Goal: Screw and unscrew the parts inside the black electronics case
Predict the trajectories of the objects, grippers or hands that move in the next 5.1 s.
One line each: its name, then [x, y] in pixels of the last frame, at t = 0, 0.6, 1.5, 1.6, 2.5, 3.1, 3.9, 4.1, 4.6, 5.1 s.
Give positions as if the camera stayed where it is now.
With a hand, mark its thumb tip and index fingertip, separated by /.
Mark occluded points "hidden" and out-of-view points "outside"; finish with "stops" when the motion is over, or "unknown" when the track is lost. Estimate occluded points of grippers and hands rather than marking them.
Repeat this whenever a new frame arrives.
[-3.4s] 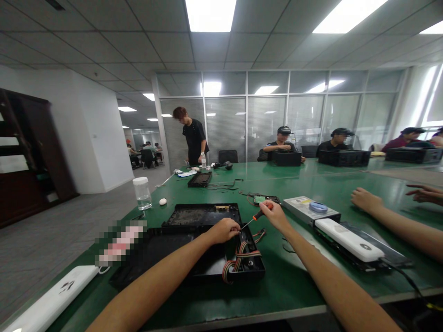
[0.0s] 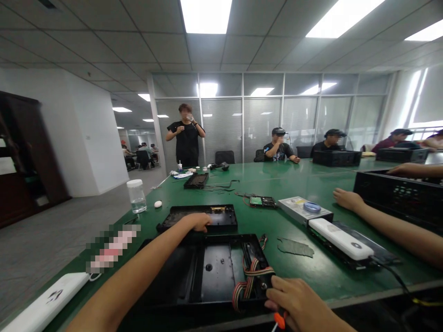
orange and black screwdriver: [279, 320] [266, 272] [254, 228] [255, 227] [251, 228] [248, 220] [255, 227] [252, 227] [245, 231] [235, 231]
black case half with ribbon cables: [194, 276] [196, 216] [190, 225] stops
black case half with small circuit board: [198, 219] [188, 238] [186, 270] stops
left hand: [206, 232]/[207, 228] [203, 267]/[206, 260] [224, 248]/[226, 248] [224, 248]/[224, 249] [235, 245]/[237, 246] [234, 249]/[237, 251] [235, 248]/[239, 236] [235, 248]/[240, 238] [233, 246]/[238, 243] [233, 247]/[235, 245]
right hand: [270, 303]/[274, 309] [240, 236]/[235, 233] [249, 226]/[250, 231] [248, 226]/[250, 232] [247, 226]/[250, 232] [253, 222]/[256, 219] [259, 211]/[259, 218] [256, 212]/[257, 219] [245, 217]/[251, 224] [233, 216]/[238, 219]

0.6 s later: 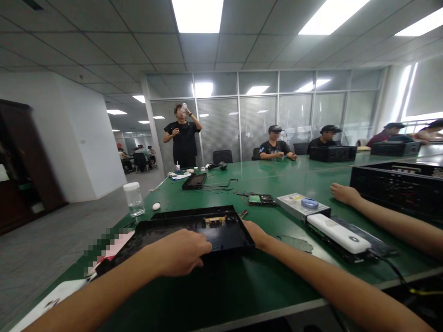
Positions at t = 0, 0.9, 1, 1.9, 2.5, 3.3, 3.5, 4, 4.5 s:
orange and black screwdriver: [266, 270] [253, 226] [253, 225] [250, 227] [246, 219] [254, 226] [250, 226] [243, 230] [233, 230]
black case half with ribbon cables: [194, 217] [188, 227] stops
black case half with small circuit board: [186, 240] [185, 272] stops
left hand: [201, 268]/[204, 262] [223, 248]/[225, 247] [223, 248]/[224, 249] [234, 244]/[236, 245] [233, 248]/[237, 250] [234, 248]/[238, 235] [234, 247]/[239, 237] [232, 246]/[237, 242] [232, 246]/[234, 244]
right hand: [239, 235]/[234, 233] [247, 224]/[249, 230] [247, 225]/[249, 231] [245, 225]/[249, 230] [251, 221]/[254, 217] [257, 209]/[258, 217] [255, 210]/[255, 217] [243, 216]/[249, 223] [231, 215]/[236, 218]

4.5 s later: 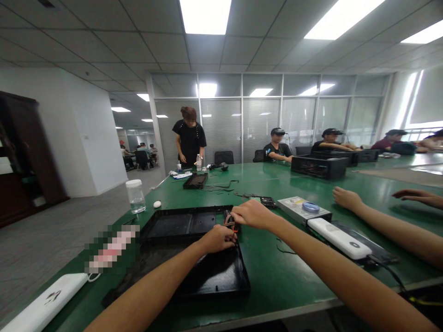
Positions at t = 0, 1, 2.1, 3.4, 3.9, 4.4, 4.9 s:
orange and black screwdriver: [235, 230] [238, 225] [259, 205] [246, 302] [249, 299] [256, 244] [260, 213]
black case half with ribbon cables: [190, 225] [190, 225] [190, 225] [187, 223] [188, 223] [183, 241] [186, 257]
black case half with small circuit board: [185, 269] [185, 269] [185, 270] [185, 269] [188, 268] [198, 211] [198, 216]
left hand: [233, 246]/[235, 244] [234, 247]/[235, 244] [232, 245]/[233, 247] [221, 231]/[221, 223] [201, 233]/[204, 227] [198, 269]/[202, 262] [204, 281]/[204, 265]
right hand: [233, 214]/[239, 218] [236, 222]/[241, 218] [269, 202]/[269, 209] [243, 287]/[240, 279] [251, 287]/[251, 292] [248, 223]/[241, 212] [254, 215]/[251, 217]

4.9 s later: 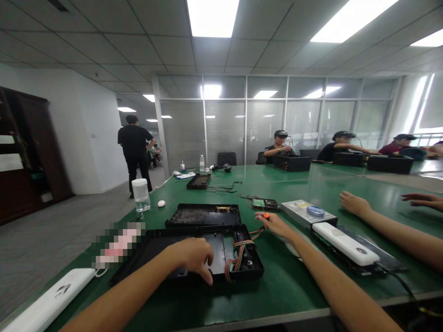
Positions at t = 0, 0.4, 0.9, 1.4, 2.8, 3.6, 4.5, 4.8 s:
orange and black screwdriver: [266, 216] [257, 223] [257, 216] [252, 220] [259, 214] [246, 225] [245, 222] [258, 217]
left hand: [212, 281]/[212, 265] [211, 231]/[210, 227] [220, 235]/[222, 230] [222, 233]/[219, 234] [238, 237]/[239, 236] stops
right hand: [260, 218]/[257, 219] [259, 227]/[262, 228] [257, 220]/[258, 223] [250, 223]/[252, 229] [268, 204]/[265, 207] [248, 211]/[253, 212] [247, 207]/[253, 213] [268, 209]/[266, 215]

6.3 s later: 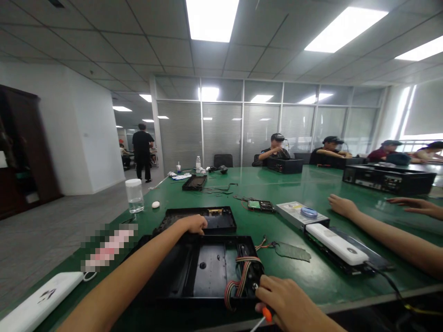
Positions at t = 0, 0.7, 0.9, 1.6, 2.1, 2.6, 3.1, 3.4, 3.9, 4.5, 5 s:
orange and black screwdriver: [267, 314] [255, 240] [254, 229] [247, 225] [251, 224] [254, 222] [254, 222] [254, 222] [255, 221] [257, 220] [253, 215]
black case half with ribbon cables: [190, 273] [186, 218] [188, 224] stops
black case half with small circuit board: [197, 221] [190, 231] [187, 255] [189, 263] stops
left hand: [203, 237]/[204, 235] [198, 255]/[196, 250] [196, 281]/[199, 278] [233, 246]/[236, 243] [236, 245]/[238, 247] [236, 254]/[238, 253] [241, 257]/[240, 256] [238, 242]/[236, 244] [236, 241]/[235, 243] [235, 243]/[234, 245] [233, 243]/[238, 240]
right hand: [264, 306]/[262, 304] [238, 234]/[232, 228] [254, 229]/[250, 225] [240, 225]/[244, 234] [245, 225]/[253, 234] [248, 223]/[255, 231] [248, 223]/[255, 232] [248, 223]/[254, 232] [248, 222]/[253, 230] [250, 221]/[252, 225] [264, 208]/[261, 210]

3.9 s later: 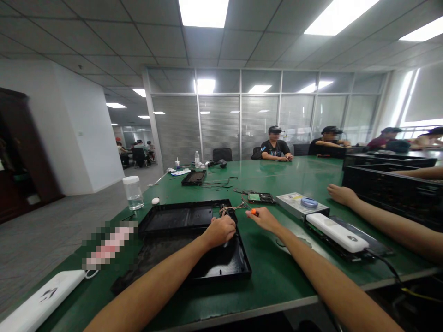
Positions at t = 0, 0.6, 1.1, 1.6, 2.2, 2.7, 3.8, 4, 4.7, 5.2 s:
orange and black screwdriver: [254, 212] [255, 211] [252, 206] [248, 219] [248, 219] [248, 219] [236, 218] [241, 216] [271, 190] [248, 303]
black case half with small circuit board: [188, 258] [189, 258] [188, 258] [189, 258] [188, 258] [188, 259] [184, 261] [184, 260] [185, 260] [187, 268]
left hand: [235, 232]/[234, 234] [234, 234]/[233, 236] [232, 235]/[237, 231] [232, 235]/[237, 230] [232, 235]/[237, 231] [232, 235]/[237, 232] [232, 236]/[236, 231] [231, 235]/[236, 231] [234, 235]/[237, 235] [198, 233]/[199, 228]
right hand: [247, 213]/[252, 221] [249, 212]/[251, 216] [263, 199]/[260, 200] [255, 205]/[255, 209] [254, 206]/[254, 209] [254, 205]/[254, 209] [233, 207]/[240, 206] [244, 201]/[248, 206] [262, 195]/[263, 198] [257, 305]/[253, 296]

